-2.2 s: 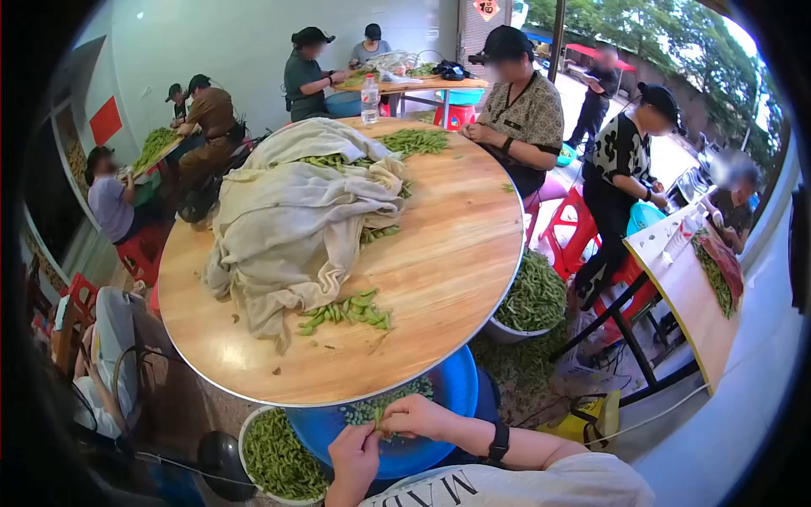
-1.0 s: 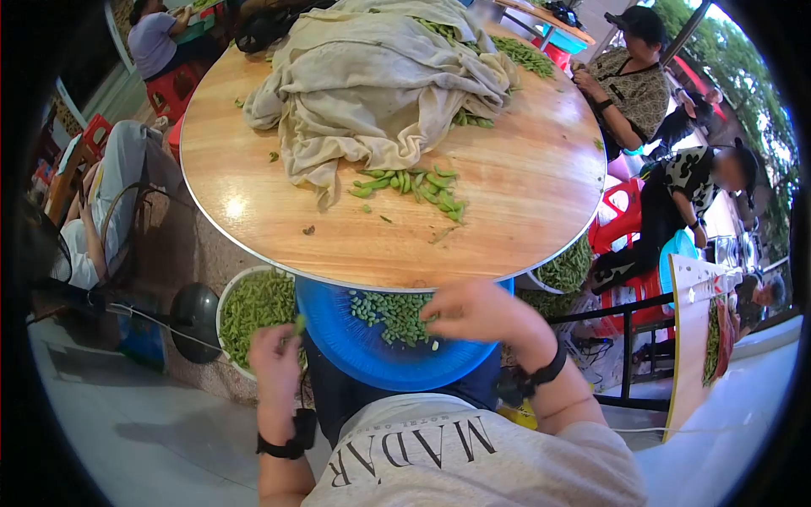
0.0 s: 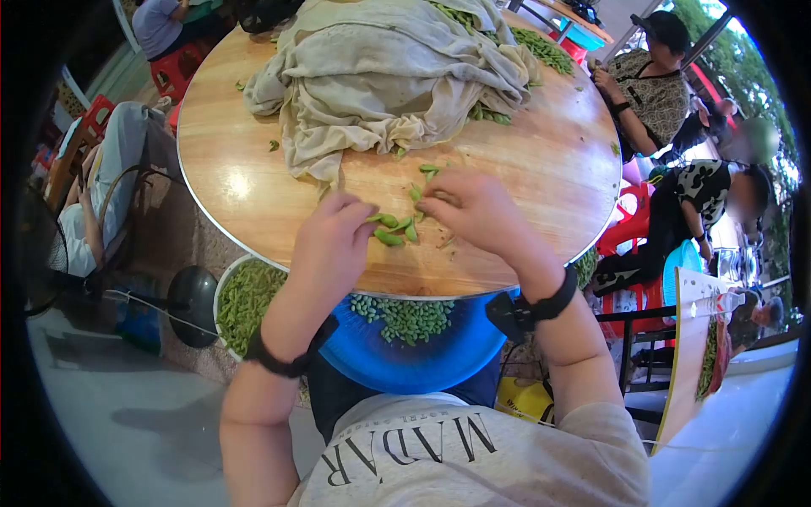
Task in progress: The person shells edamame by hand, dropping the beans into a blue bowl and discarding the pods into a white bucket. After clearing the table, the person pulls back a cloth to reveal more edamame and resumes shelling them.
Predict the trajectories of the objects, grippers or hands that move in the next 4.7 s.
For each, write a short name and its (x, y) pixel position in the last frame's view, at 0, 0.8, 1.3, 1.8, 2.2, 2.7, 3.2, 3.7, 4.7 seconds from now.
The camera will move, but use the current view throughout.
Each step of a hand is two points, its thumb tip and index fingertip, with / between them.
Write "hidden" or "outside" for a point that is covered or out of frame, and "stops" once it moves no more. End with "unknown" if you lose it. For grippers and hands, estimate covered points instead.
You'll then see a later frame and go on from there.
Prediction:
green edamame pod: hidden (418, 306) (415, 332) (425, 329) (419, 335) (411, 331) (403, 339) hidden hidden
green edamame pod: (388, 237) (388, 237) (388, 237) (388, 237) (388, 237) (388, 237) (388, 237) (388, 237) (402, 313)
left hand: (368, 227)/(372, 210) (419, 312)/(424, 299) (416, 344)/(402, 331) (418, 335)/(408, 329) (419, 336)/(402, 332) (408, 333)/(404, 334) (394, 328)/(400, 336) (290, 338)/(285, 317) (406, 334)/(401, 314)
right hand: (426, 205)/(429, 197) (441, 301)/(429, 320) (428, 321)/(422, 343) (442, 320)/(442, 343) (431, 324)/(433, 339) (419, 323)/(423, 344) (416, 342)/(417, 345) (436, 338)/(436, 322) (455, 305)/(442, 325)

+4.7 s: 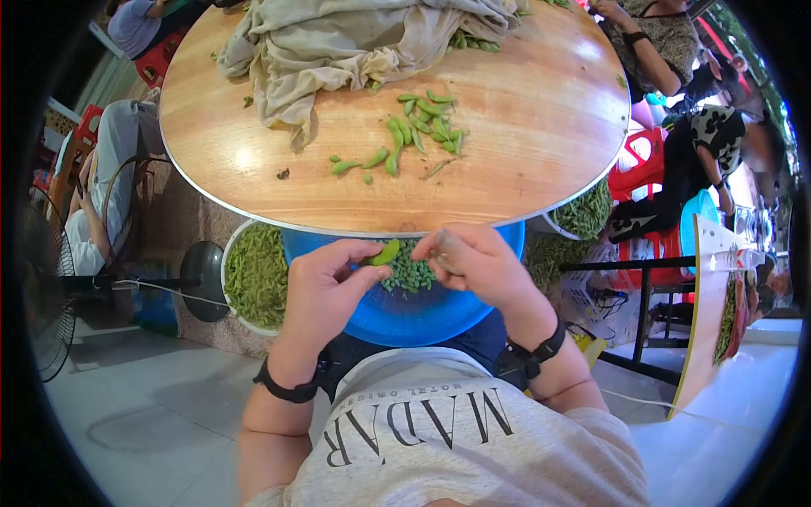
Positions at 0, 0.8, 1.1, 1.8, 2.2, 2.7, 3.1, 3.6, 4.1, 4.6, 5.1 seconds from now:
green edamame pod: (385, 253) (391, 271) (385, 271) (395, 281) (387, 286) (368, 280) (278, 272) hidden hidden hidden hidden
green edamame pod: (343, 166) (343, 166) (343, 166) (343, 166) (343, 166) (343, 166) (343, 166) (324, 209) (381, 279) (389, 292) (385, 289)
left hand: (383, 274)/(377, 253) (383, 282)/(391, 278) (378, 268)/(384, 282) (383, 293)/(389, 273) (380, 294)/(383, 267) (359, 295)/(360, 267) (264, 285)/(272, 272) (289, 254)/(300, 233) (381, 290)/(374, 274) (389, 299)/(384, 294) (376, 290)/(382, 290)
right hand: (434, 237)/(423, 262) (400, 263)/(408, 286) (391, 280)/(404, 284) (398, 299)/(405, 285) (401, 299)/(403, 287) (376, 296)/(382, 282) (387, 274)/(391, 254) (322, 195)/(327, 197) (390, 254)/(397, 294) (390, 279)/(403, 300) (381, 307)/(398, 288)

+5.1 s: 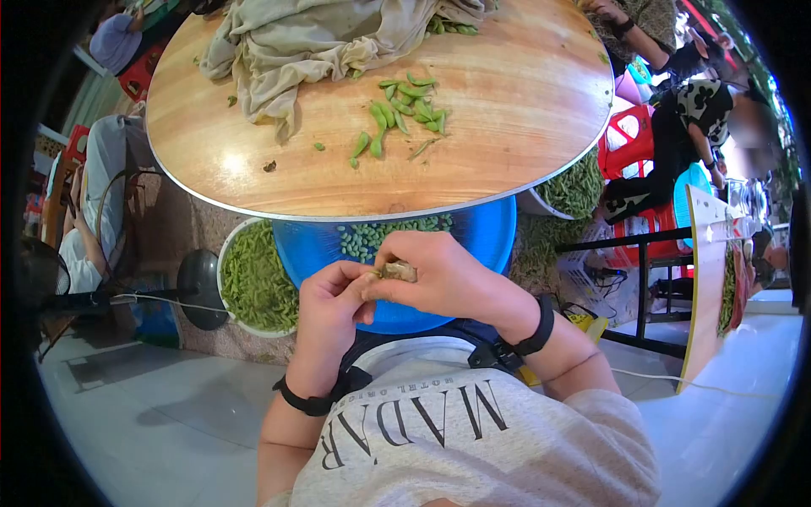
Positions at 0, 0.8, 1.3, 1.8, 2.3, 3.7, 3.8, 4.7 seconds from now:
green edamame pod: (376, 144) (383, 159) (400, 241) (396, 262) (388, 274) hidden hidden hidden
green edamame pod: (360, 144) (360, 144) (360, 144) (360, 144) (360, 144) (385, 222) (391, 231) (382, 264)
left hand: (368, 273)/(374, 272) (308, 226)/(304, 192) (393, 251)/(393, 240) (392, 270)/(389, 260) (380, 274)/(384, 276) (380, 238)/(377, 221) (387, 242)/(385, 226) (370, 263)/(377, 269)
right hand: (374, 287)/(390, 267) (398, 164)/(404, 154) (422, 214)/(414, 251) (400, 246)/(401, 270) (386, 298)/(394, 267) (393, 194)/(389, 236) (399, 204)/(394, 244) (383, 282)/(404, 275)

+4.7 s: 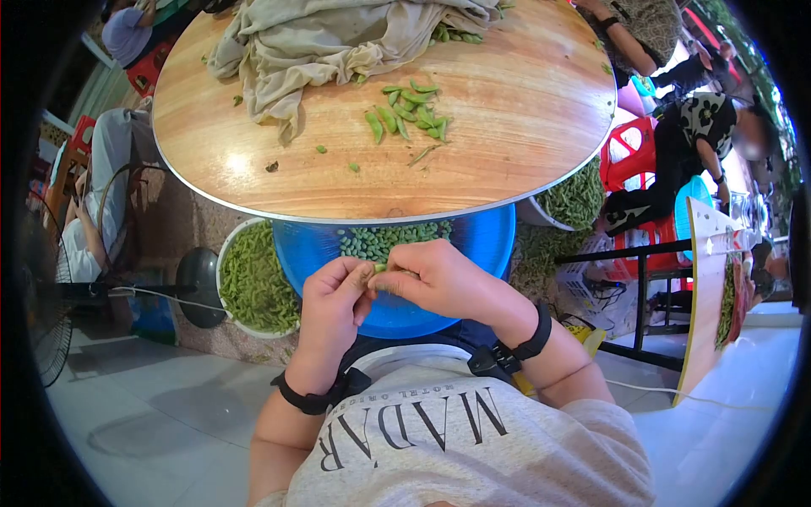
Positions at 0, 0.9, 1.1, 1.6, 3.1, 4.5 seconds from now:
green edamame pod: (379, 267) (362, 273) (366, 286) hidden hidden hidden
green edamame pod: (375, 127) (375, 127) (375, 127) (375, 127) (372, 253) (373, 272)
left hand: (367, 265)/(373, 271) (347, 265)/(351, 274) (353, 272)/(357, 283) (258, 272)/(252, 258) (377, 265)/(360, 260) (359, 273)/(351, 257)
right hand: (379, 284)/(400, 279) (358, 283)/(369, 267) (370, 283)/(373, 274) (402, 206)/(408, 196) (375, 226)/(387, 259) (407, 265)/(405, 254)

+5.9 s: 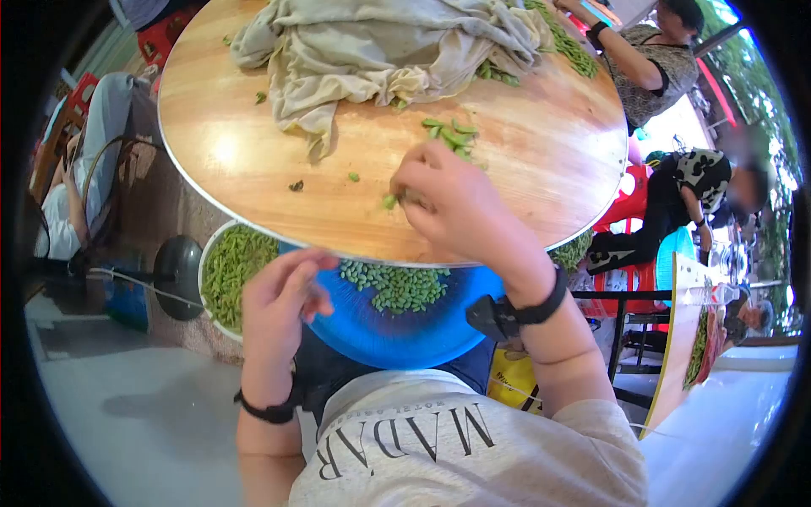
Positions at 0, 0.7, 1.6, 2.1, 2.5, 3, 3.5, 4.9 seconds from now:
green edamame pod: (392, 200) (416, 310) (409, 317) (413, 318) (428, 346) (412, 332) hidden hidden
left hand: (318, 271)/(324, 255) (413, 327)/(406, 313) (399, 317)/(404, 316) (398, 318)/(402, 323) (416, 340)/(411, 345) (391, 327)/(394, 327) (302, 292)/(300, 269) (414, 316)/(414, 301)
right hand: (411, 200)/(408, 191) (455, 293)/(435, 298) (417, 306)/(415, 327) (418, 329)/(419, 309) (426, 335)/(422, 324) (440, 345)/(434, 331) (474, 145)/(478, 139) (434, 289)/(431, 314)

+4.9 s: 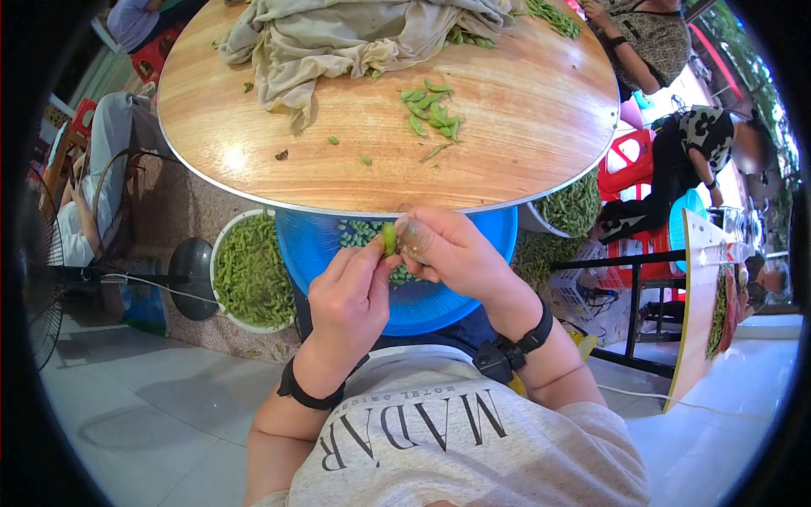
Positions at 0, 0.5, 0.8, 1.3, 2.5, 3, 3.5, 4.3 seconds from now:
green edamame pod: (389, 237) (388, 238) (383, 238) (387, 244) (386, 255) (386, 252) hidden hidden
green edamame pod: hidden hidden hidden hidden hidden hidden (438, 110) (408, 231)
left hand: (388, 256)/(384, 238) (384, 257)/(381, 246) (363, 240)/(380, 247) (381, 258)/(386, 260) (370, 265)/(358, 243) (363, 257)/(359, 242) (275, 247)/(277, 239) (398, 250)/(396, 236)
right hand: (402, 223)/(404, 252) (401, 227)/(404, 255) (394, 241)/(391, 248) (394, 253)/(400, 258) (404, 261)/(410, 245) (402, 271)/(406, 260) (449, 116)/(459, 119) (427, 202)/(425, 248)

